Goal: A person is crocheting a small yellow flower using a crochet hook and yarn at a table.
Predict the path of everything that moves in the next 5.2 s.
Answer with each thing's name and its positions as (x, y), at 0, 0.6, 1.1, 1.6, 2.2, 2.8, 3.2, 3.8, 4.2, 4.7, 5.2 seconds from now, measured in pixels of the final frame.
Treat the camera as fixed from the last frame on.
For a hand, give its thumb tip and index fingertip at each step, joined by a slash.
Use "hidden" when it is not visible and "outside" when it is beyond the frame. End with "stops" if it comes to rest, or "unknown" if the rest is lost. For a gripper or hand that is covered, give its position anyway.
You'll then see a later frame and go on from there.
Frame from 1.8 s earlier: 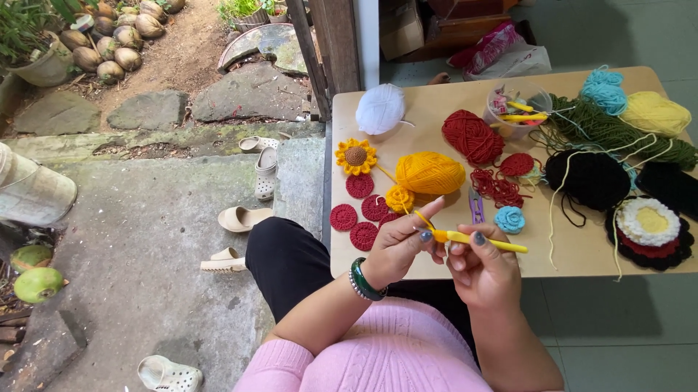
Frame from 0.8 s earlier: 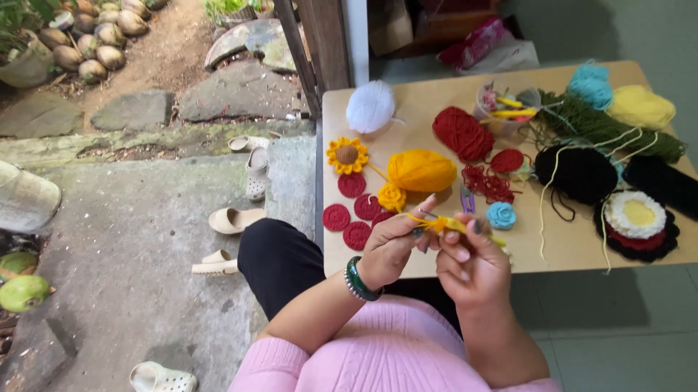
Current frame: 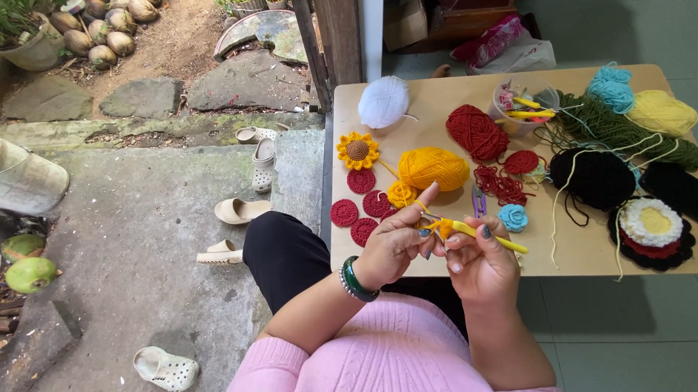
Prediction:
yellow-handled crochet hook: (476, 233) (480, 235) (474, 236) (480, 244) (482, 238) (489, 266) (459, 273) (507, 268) (483, 246) (481, 243) (486, 230)
small yellow crochet piece in progress: (443, 228) (446, 232) (444, 234) (442, 235) (454, 249) (443, 236) (450, 239) (441, 258) (438, 241) (447, 238) (452, 224)
left hand: (425, 239)/(433, 188) (418, 234)/(429, 194) (434, 245)/(440, 200) (433, 243)/(431, 191) (439, 244)/(457, 229) (434, 238)/(447, 195) (442, 247)/(454, 207) (427, 240)/(451, 232) (425, 227)/(440, 195) (452, 246)/(462, 209) (434, 226)/(444, 187)
right hand: (484, 228)/(473, 218) (483, 231)/(474, 222) (481, 233)/(471, 224) (479, 238)/(470, 228) (494, 232)/(483, 232) (483, 270)/(479, 260) (440, 258)/(448, 265) (505, 267)/(481, 262) (485, 241)/(466, 240) (488, 239)/(469, 231) (499, 228)/(486, 219)

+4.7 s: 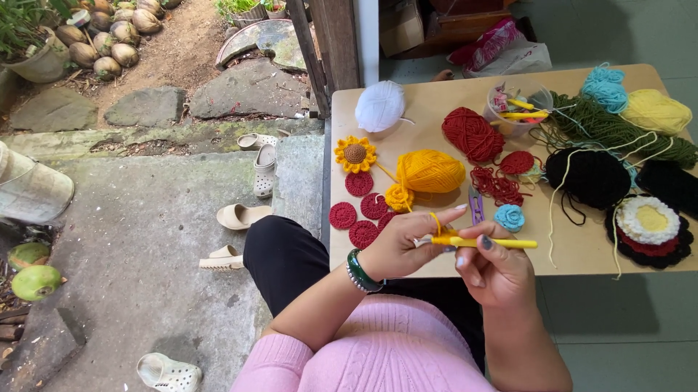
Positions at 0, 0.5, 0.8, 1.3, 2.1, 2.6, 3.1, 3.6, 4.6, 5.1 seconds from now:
yellow-handled crochet hook: (478, 243) (483, 230) (486, 232) (485, 232) (475, 245) (465, 236) (466, 225) (464, 228) (455, 232) (475, 247)
small yellow crochet piece in progress: (444, 237) (449, 224) (448, 230) (447, 225) (437, 230) (431, 221) (434, 214) (432, 226) (433, 230) (424, 227)
left hand: (449, 245)/(457, 209) (431, 226)/(440, 188) (435, 237)/(439, 184) (434, 229)/(440, 194) (432, 233)/(434, 190) (428, 226)/(431, 190) (433, 225)/(430, 208) (437, 237)/(421, 178) (428, 238)/(408, 180) (427, 239)/(388, 175)
right hand: (484, 239)/(465, 231) (495, 227)/(482, 219) (493, 229)/(481, 220) (488, 229)/(477, 216) (467, 246)/(456, 234) (459, 234)/(449, 222) (472, 223)/(464, 210) (471, 222)/(457, 216) (469, 231)/(455, 221) (477, 242)/(467, 230)

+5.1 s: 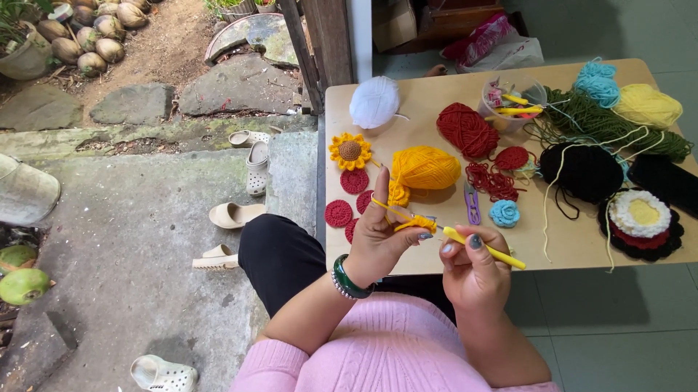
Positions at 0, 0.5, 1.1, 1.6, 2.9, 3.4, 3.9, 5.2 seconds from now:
yellow-handled crochet hook: (471, 243) (463, 241) (461, 250) (449, 239) (479, 257) (485, 264) (487, 270) (454, 278)
small yellow crochet piece in progress: (421, 224) (423, 226) (426, 238) (424, 222) (420, 243) (416, 252) (411, 254) (419, 250)
left hand: (424, 237)/(384, 172) (422, 233)/(396, 171) (424, 248)/(395, 179) (419, 224)/(395, 179) (425, 258)/(416, 194) (423, 264)/(423, 198) (411, 261)/(417, 244) (418, 247)/(405, 190)
right hand: (474, 239)/(464, 227) (458, 245)/(450, 232) (457, 254)/(448, 248) (459, 246)/(448, 225) (483, 265)/(471, 256) (492, 272)/(478, 265) (492, 277)/(474, 271) (453, 286)/(447, 279)

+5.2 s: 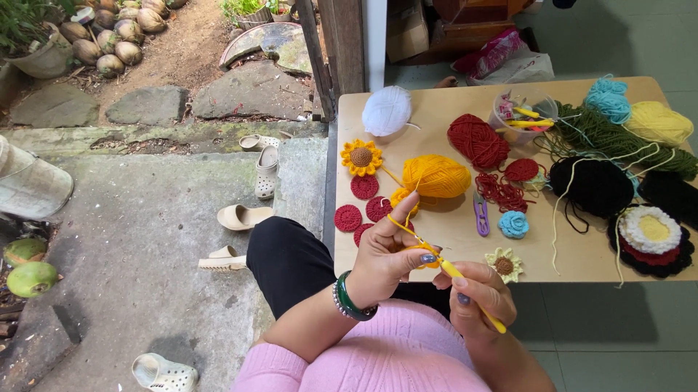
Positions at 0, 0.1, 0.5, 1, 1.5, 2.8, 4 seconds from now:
yellow-handled crochet hook: (462, 284) (459, 283) (462, 274) (467, 275) (457, 258) (489, 297) (471, 251)
left hand: (428, 253)/(416, 196) (425, 252)/(413, 196) (428, 261)/(423, 201) (434, 254)/(439, 225) (427, 246)/(435, 242) (416, 266)/(420, 260) (421, 248)/(433, 235)
right hand: (462, 292)/(456, 286) (456, 292)/(452, 283) (463, 280)/(454, 272) (472, 282)/(464, 268) (470, 264)/(460, 252) (494, 308)/(479, 294) (481, 247)/(468, 242)

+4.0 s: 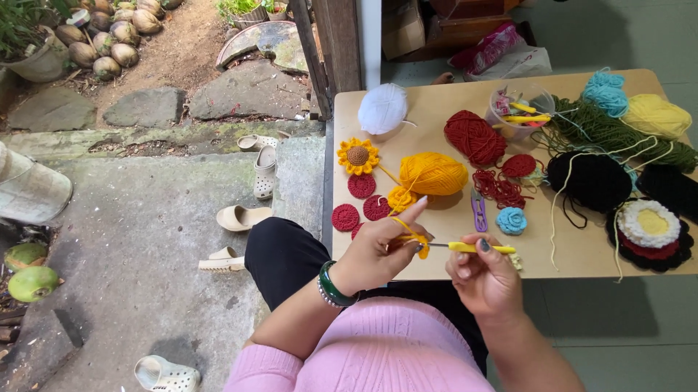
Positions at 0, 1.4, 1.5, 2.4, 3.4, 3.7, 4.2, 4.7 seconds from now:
yellow-handled crochet hook: (469, 248) (459, 243) (457, 241) (453, 239) (458, 245) (458, 249) (464, 255) (485, 270)
left hand: (418, 246)/(430, 233) (420, 251)/(417, 233) (423, 256)/(418, 239) (420, 245)/(422, 219) (422, 246)/(420, 196) (420, 241)/(415, 205) (414, 246)/(400, 194) (423, 263)/(429, 256)
right hand: (479, 244)/(466, 239) (466, 242)/(453, 232) (464, 241)/(453, 230) (456, 236)/(448, 223) (463, 243)/(453, 233) (460, 244)/(453, 238) (471, 255)/(459, 244) (488, 279)/(479, 266)

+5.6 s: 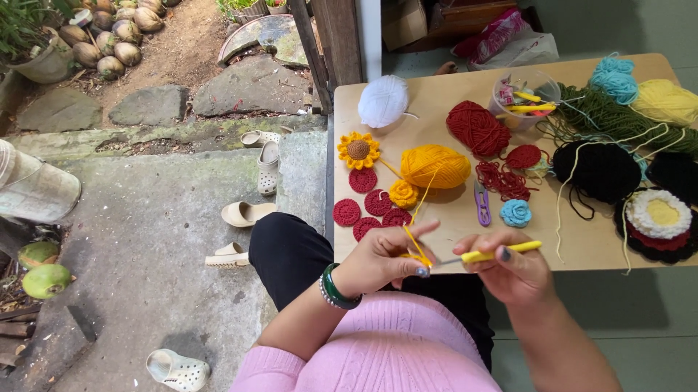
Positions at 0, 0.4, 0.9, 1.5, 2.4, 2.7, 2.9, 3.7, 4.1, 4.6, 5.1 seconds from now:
yellow-handled crochet hook: (484, 255) (458, 249) (456, 243) (456, 233) (466, 235) (466, 241) (463, 241) (481, 246) (482, 245) (484, 253) (477, 242)
small yellow crochet piece in progress: (420, 261) (424, 244) (423, 237) (426, 232) (434, 228) (432, 232) (429, 232) (449, 244) (452, 233) (450, 229) (437, 234)
left hand: (426, 270)/(435, 221) (429, 250)/(427, 212) (428, 241)/(426, 218) (411, 232)/(419, 197) (433, 233)/(428, 185) (427, 236)/(434, 193) (419, 234)/(433, 194) (422, 246)/(445, 236) (411, 229)/(439, 216) (444, 251)/(450, 218) (431, 225)/(441, 202)
right hand: (498, 250)/(481, 247) (468, 248)/(455, 242) (466, 241)/(454, 233) (464, 233)/(456, 224) (478, 238)/(468, 229) (471, 243)/(466, 235) (456, 240)/(459, 231) (468, 242)/(479, 241) (468, 240)/(481, 242) (460, 244)/(469, 247) (464, 234)/(472, 233)

